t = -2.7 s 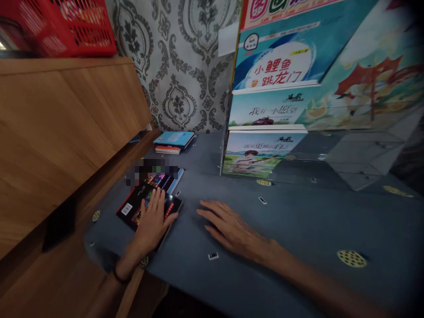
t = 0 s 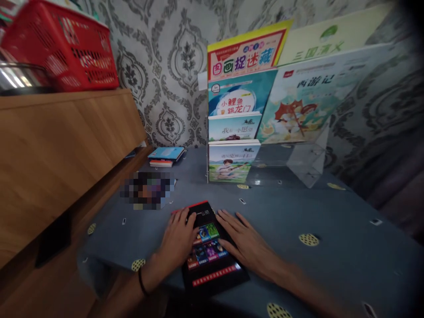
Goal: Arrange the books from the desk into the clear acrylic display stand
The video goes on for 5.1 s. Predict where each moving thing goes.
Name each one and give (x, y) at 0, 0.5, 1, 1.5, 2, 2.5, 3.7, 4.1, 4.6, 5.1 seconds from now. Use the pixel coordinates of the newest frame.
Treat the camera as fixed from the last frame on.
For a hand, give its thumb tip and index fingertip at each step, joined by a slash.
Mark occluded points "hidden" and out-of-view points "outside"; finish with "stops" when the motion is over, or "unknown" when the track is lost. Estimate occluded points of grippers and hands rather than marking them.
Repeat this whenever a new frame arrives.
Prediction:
red and black folk culture magazine: (207, 246) (205, 231) (206, 230) (206, 231) (203, 231) (203, 231) (201, 229) (209, 245) (210, 225) (206, 224)
left hand: (197, 228)/(197, 215) (181, 208)/(190, 196) (188, 228)/(191, 209) (189, 227)/(191, 212) (189, 227)/(191, 213) (196, 241)/(197, 224) (186, 262)/(194, 249) (165, 270)/(184, 251) (173, 214)/(175, 214) (207, 225)/(213, 211)
right hand: (219, 239)/(212, 216) (186, 239)/(178, 225) (185, 221)/(173, 209) (194, 203)/(192, 190) (201, 243)/(197, 215) (203, 279)/(194, 235) (213, 262)/(201, 245) (225, 228)/(216, 223) (232, 211)/(240, 222) (215, 226)/(209, 207)

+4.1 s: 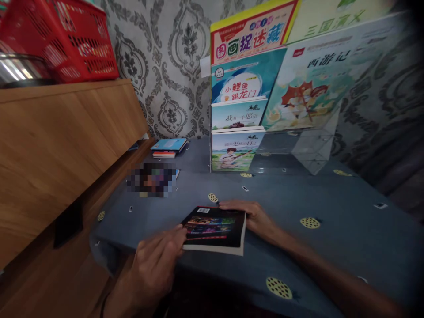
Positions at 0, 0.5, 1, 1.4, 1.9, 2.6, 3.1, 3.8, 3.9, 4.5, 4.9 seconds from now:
red and black folk culture magazine: (213, 228) (214, 212) (210, 211) (212, 211) (214, 212) (213, 216) (208, 226) (212, 219) (213, 216) (223, 204) (249, 191)
left hand: (172, 248)/(189, 232) (178, 201)/(180, 202) (211, 212)/(217, 199) (194, 201)/(196, 190) (194, 199)/(196, 190) (176, 222)/(175, 219) (171, 210)/(168, 205) (189, 198)/(191, 190) (191, 193)/(193, 186) (209, 170)/(210, 177) (223, 145)/(228, 137)
right hand: (228, 214)/(219, 209) (235, 198)/(243, 209) (218, 213)/(213, 195) (201, 217)/(198, 197) (212, 212)/(216, 192) (218, 209)/(221, 196) (224, 209)/(216, 208) (226, 202)/(221, 199) (230, 198)/(223, 198) (247, 186)/(233, 185) (278, 179)/(264, 181)

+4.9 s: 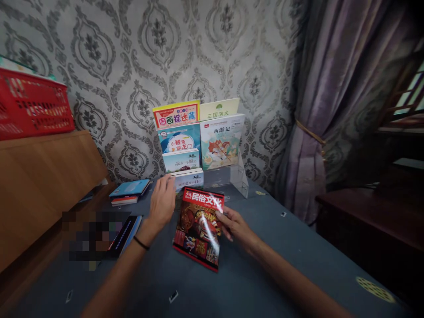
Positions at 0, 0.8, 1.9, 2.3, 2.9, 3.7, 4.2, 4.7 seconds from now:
red and black folk culture magazine: (199, 227) (209, 174) (191, 184) (188, 191) stops
left hand: (173, 187)/(177, 179) (168, 178)/(171, 171) (168, 184)/(168, 181) (170, 184)/(168, 185) (171, 186)/(171, 187) (171, 189)/(173, 188) (170, 188)/(171, 186) (170, 181)/(171, 178)
right hand: (214, 212)/(210, 214) (224, 175)/(219, 171) (202, 178)/(201, 179) unknown

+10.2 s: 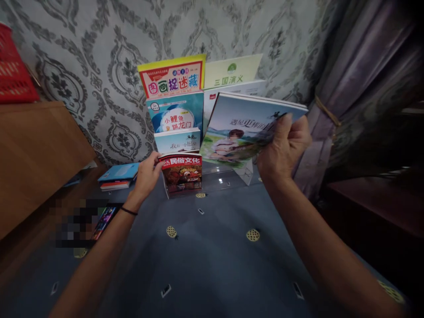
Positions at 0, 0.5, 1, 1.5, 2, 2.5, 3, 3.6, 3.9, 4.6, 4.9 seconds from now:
red and black folk culture magazine: (182, 174) (181, 174) (174, 179) (177, 184) (177, 184) (177, 184) (177, 184) hidden hidden hidden hidden
pale blue books with boy on cover: (246, 131) (262, 128) (198, 156) (191, 160) (193, 162) (201, 165) (196, 173) (184, 176) stops
left hand: (163, 163)/(163, 161) (162, 163)/(163, 162) (164, 163)/(162, 161) (176, 175)/(175, 169) (178, 174)/(177, 171) (181, 175)/(179, 177) (176, 181)/(172, 176) (172, 175)/(166, 169) (170, 173)/(166, 167) (167, 171)/(167, 164) (166, 171)/(167, 167)
right hand: (285, 117)/(275, 129) (315, 112)/(290, 124) (218, 139)/(212, 141) (210, 142)/(203, 143) (204, 165)/(206, 162) (204, 179)/(205, 169) (206, 178)/(206, 174) (201, 181)/(198, 169) (199, 173)/(198, 158) stops

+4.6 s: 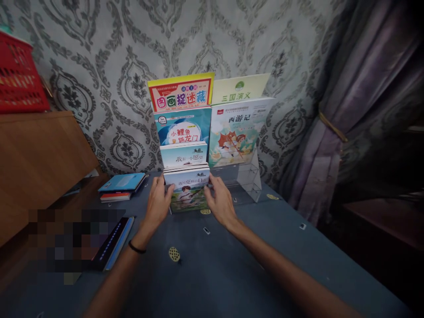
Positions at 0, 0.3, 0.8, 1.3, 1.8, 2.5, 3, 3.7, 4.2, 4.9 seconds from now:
left hand: (171, 184)/(171, 177) (170, 184)/(171, 180) (169, 183)/(170, 177) (165, 179)/(166, 166) (167, 179)/(166, 167) (168, 180)/(168, 168) (169, 182)/(166, 172) (169, 180)/(169, 175) (169, 187)/(167, 171) (169, 189)/(170, 176)
right hand: (206, 187)/(203, 172) (206, 187)/(203, 175) (205, 187)/(202, 173) (203, 183)/(202, 170) (201, 184)/(201, 172) (205, 185)/(204, 177) (196, 181)/(206, 172) (197, 181)/(201, 175) (198, 183)/(201, 174) (201, 190)/(200, 182)

